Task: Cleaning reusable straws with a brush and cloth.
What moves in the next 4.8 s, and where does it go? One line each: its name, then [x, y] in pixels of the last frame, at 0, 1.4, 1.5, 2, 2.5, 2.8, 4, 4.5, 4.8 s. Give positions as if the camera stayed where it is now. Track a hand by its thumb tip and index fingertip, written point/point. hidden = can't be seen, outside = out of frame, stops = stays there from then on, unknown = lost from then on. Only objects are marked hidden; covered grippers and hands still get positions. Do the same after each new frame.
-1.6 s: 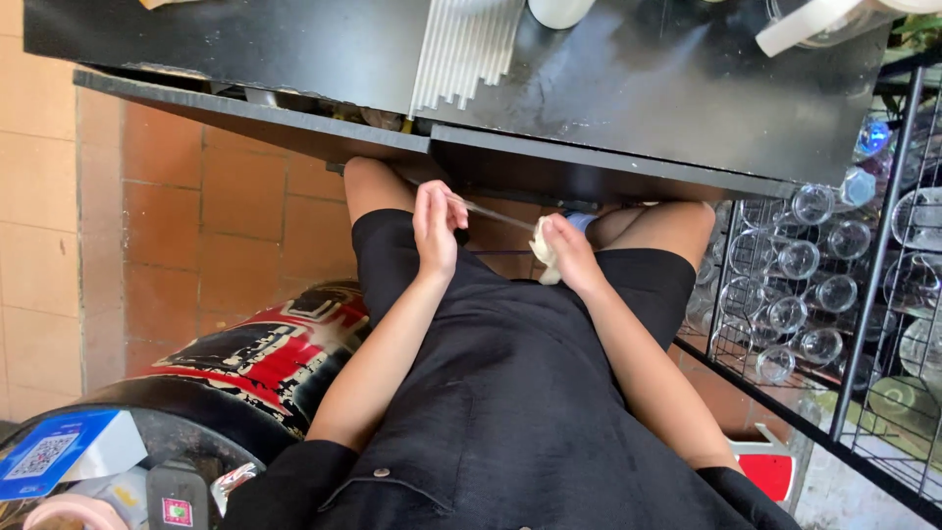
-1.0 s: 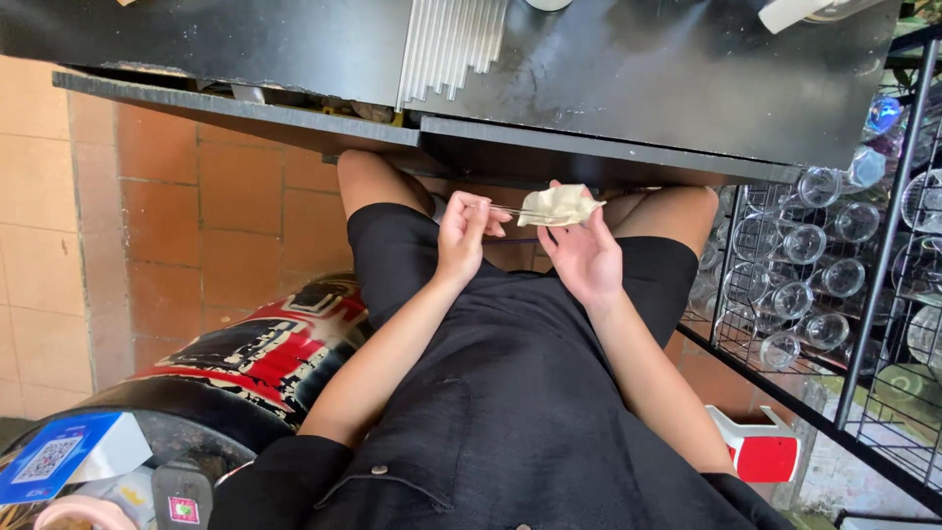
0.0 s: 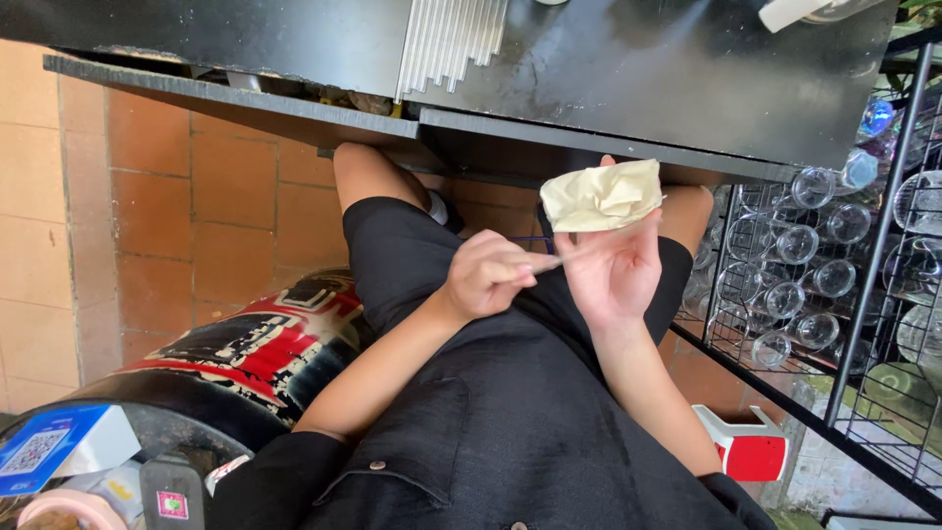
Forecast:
cream paper tissue: [601, 196] [560, 221] [577, 215] [576, 217] [637, 189] [592, 202] [559, 222] [631, 193] [636, 197]
clear glass straw: [586, 249] [590, 225] [589, 224] [591, 224] [588, 225] [575, 227] [588, 230] [595, 231] [596, 233]
left hand: [535, 279]/[522, 271] [541, 252]/[529, 249] [543, 253]/[531, 248] [539, 249]/[530, 245] [539, 249]/[532, 244] [537, 247]/[530, 243] [538, 252]/[529, 250] [534, 257]/[525, 264] [535, 257]/[527, 266]
right hand: [661, 212]/[636, 166] [566, 233]/[560, 203] [585, 221]/[584, 187] [586, 226]/[586, 187] [659, 192]/[651, 157] [614, 210]/[605, 176] [559, 246]/[550, 210] [640, 209]/[628, 177] [643, 208]/[635, 175]

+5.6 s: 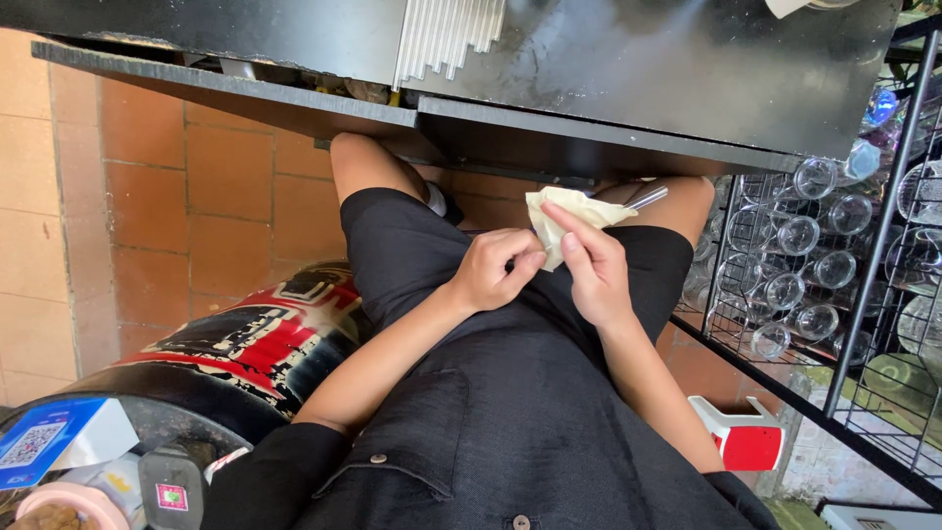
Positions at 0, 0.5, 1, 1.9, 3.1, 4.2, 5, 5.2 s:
cream paper tissue: [571, 216] [560, 215] [592, 212] [602, 203] [611, 198] [559, 231] [684, 180] [610, 198]
clear glass straw: [595, 225] [584, 230] [593, 238] [592, 235] [608, 228] [608, 234] [615, 237] [607, 228]
right hand: [564, 236]/[550, 207] [545, 258]/[538, 210] [586, 229]/[583, 187] [591, 228]/[587, 181] [604, 225]/[590, 181] [530, 273]/[519, 222] [691, 204]/[669, 155] [598, 234]/[581, 182]

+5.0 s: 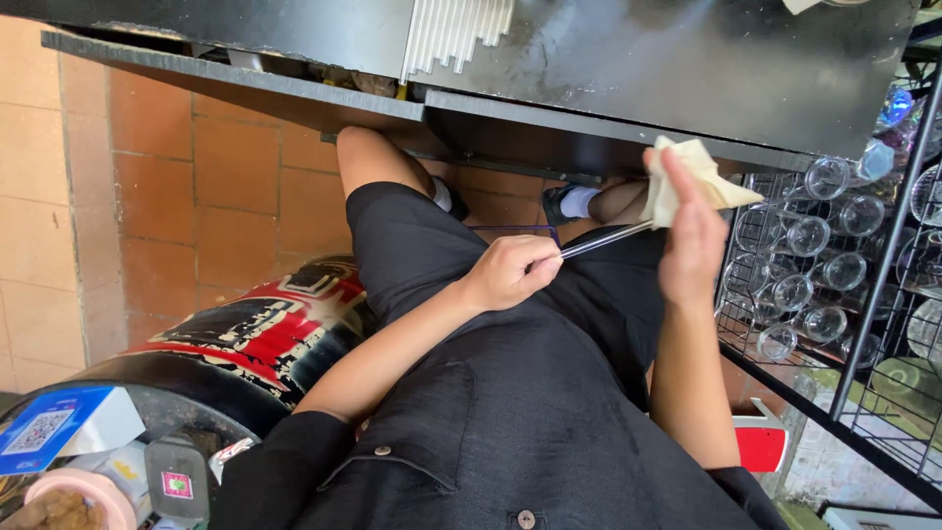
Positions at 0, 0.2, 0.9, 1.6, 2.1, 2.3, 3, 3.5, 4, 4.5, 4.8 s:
cream paper tissue: [692, 177] [617, 194] [677, 178] [585, 209] [685, 180] [701, 182] [621, 188] [700, 161] [572, 218] [524, 274] [524, 278]
clear glass straw: [621, 234] [613, 225] [615, 232] [603, 236] [615, 235] [621, 237] [618, 225] [622, 233] [611, 215] [547, 232] [527, 232]
left hand: [558, 264]/[545, 269] [558, 263]/[549, 269] [556, 262]/[542, 269] [548, 249]/[538, 262] [558, 264]/[547, 269] [558, 264]/[546, 269] [564, 263]/[554, 267] [565, 269]/[550, 273] [559, 265]/[551, 267] [532, 191]/[549, 173] [504, 170]/[516, 168]
right hand: [698, 201]/[677, 151] [604, 231]/[587, 179] [682, 194]/[654, 152] [574, 255]/[549, 203] [695, 197]/[664, 153] [707, 195]/[675, 156] [618, 213]/[586, 183] [691, 183]/[662, 144] [569, 248]/[537, 225] [522, 307]/[508, 316] [523, 324]/[510, 324]

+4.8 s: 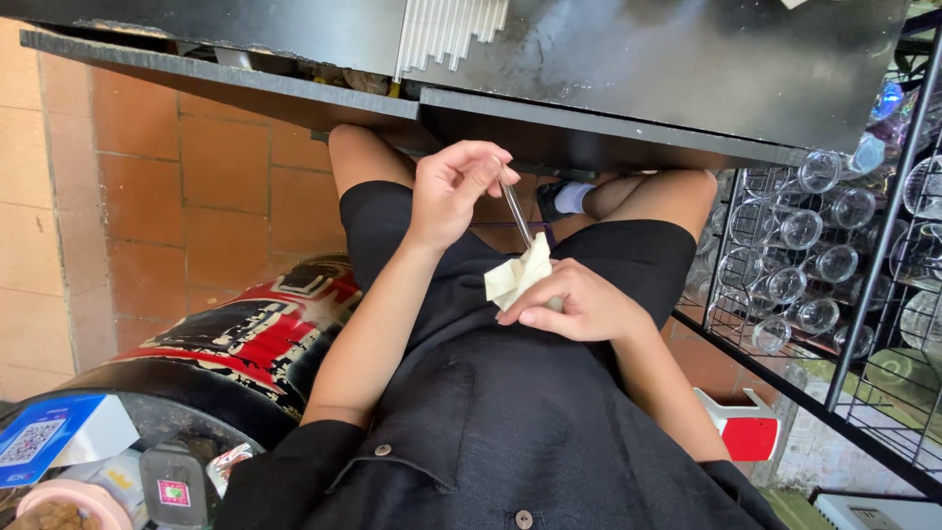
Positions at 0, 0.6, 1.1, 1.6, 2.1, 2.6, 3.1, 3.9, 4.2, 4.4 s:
cream paper tissue: [520, 274] [531, 248] [528, 269] [533, 270] [535, 261] [583, 190] [702, 170] [573, 199] [579, 192] [591, 191]
clear glass straw: [523, 227] [563, 287] [522, 229] [513, 220] [555, 254] [587, 215] [511, 144] [361, 1] outside outside
left hand: [499, 165]/[511, 162] [544, 225]/[550, 221] [494, 179]/[500, 179] [468, 160]/[476, 159] [525, 211]/[528, 206] [553, 242]/[560, 264] [480, 186]/[492, 197] [383, 36]/[373, 24] [378, 48]/[382, 33] [492, 12]/outside
right hand: [519, 320]/[506, 320] [534, 280]/[510, 287] [533, 316]/[512, 310] [538, 317]/[517, 313] [537, 296]/[513, 297] [580, 232]/[550, 183] [699, 184]/[680, 151] [564, 206]/[547, 208] [582, 199]/[603, 165] [573, 207]/[601, 168]

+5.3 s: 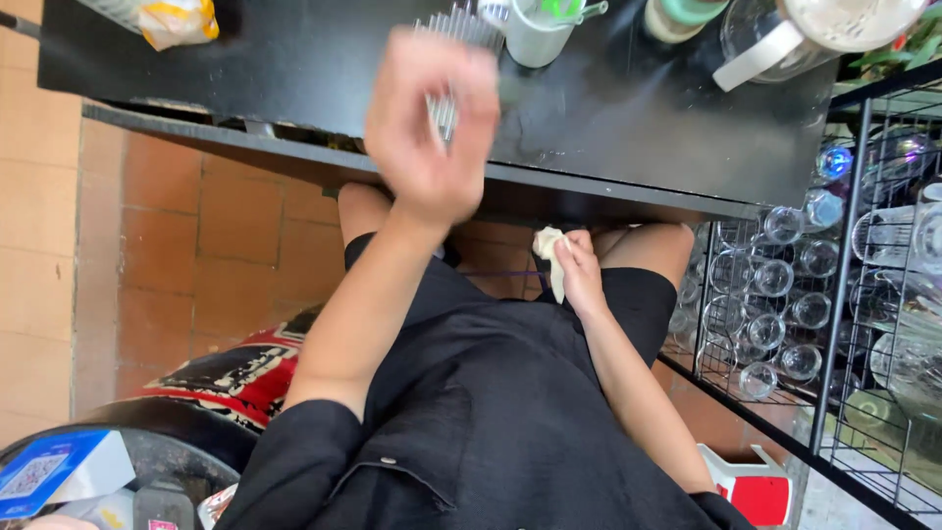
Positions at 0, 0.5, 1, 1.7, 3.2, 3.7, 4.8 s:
cream paper tissue: [551, 255] [536, 237] [514, 261] [512, 266] [507, 267] [509, 270] [538, 243]
clear glass straw: [493, 96] [511, 257] [521, 254] [509, 250] [480, 235] [515, 265] [548, 238]
left hand: [490, 85]/[480, 82] [497, 237]/[497, 234] [504, 244]/[508, 237] [486, 227]/[488, 222] [454, 211]/[454, 207] [495, 239]/[492, 236] [530, 270]/[532, 273]
right hand: [560, 246]/[549, 248] [551, 238]/[544, 230] [530, 247]/[524, 246] [516, 255]/[507, 264] [513, 257]/[501, 261] [514, 259]/[505, 266] [551, 235]/[535, 233]

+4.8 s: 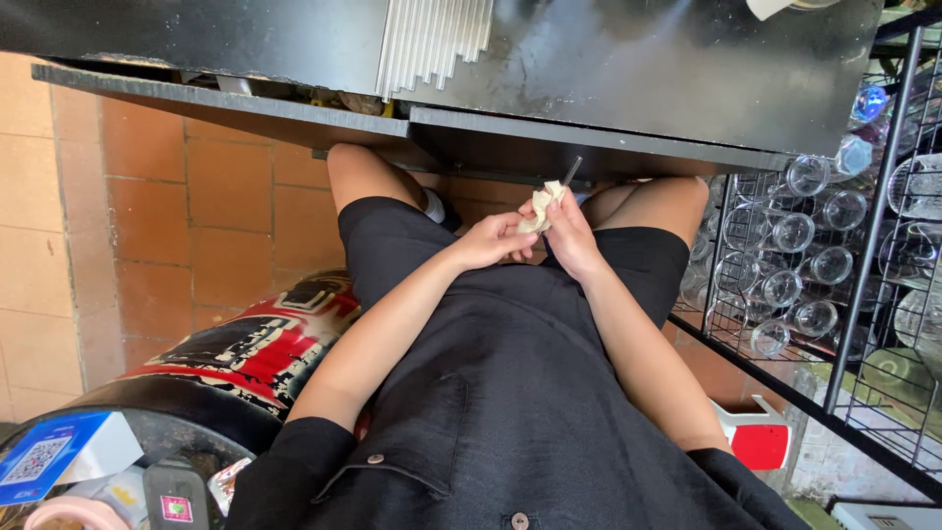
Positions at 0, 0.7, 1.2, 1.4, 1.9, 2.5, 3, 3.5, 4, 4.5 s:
cream paper tissue: [542, 206] [549, 204] [590, 193] [584, 191] [578, 197] [580, 193] [610, 183] [564, 199] [608, 182] [549, 210]
left hand: [533, 235]/[535, 238] [530, 225]/[535, 232] [527, 224]/[534, 221] [526, 223]/[528, 217] [531, 228]/[535, 224] [533, 232]/[529, 226] [522, 216]/[530, 216] [523, 221]/[527, 213] [527, 221]/[530, 217] [532, 238]/[532, 230]
right hand: [555, 197]/[539, 195] [557, 199]/[547, 187] [607, 186]/[595, 176] [614, 186]/[594, 171] [583, 195]/[576, 185] [585, 190]/[577, 188] [624, 179]/[611, 176] [572, 195]/[568, 190] [621, 177]/[611, 174] [547, 216]/[544, 209]

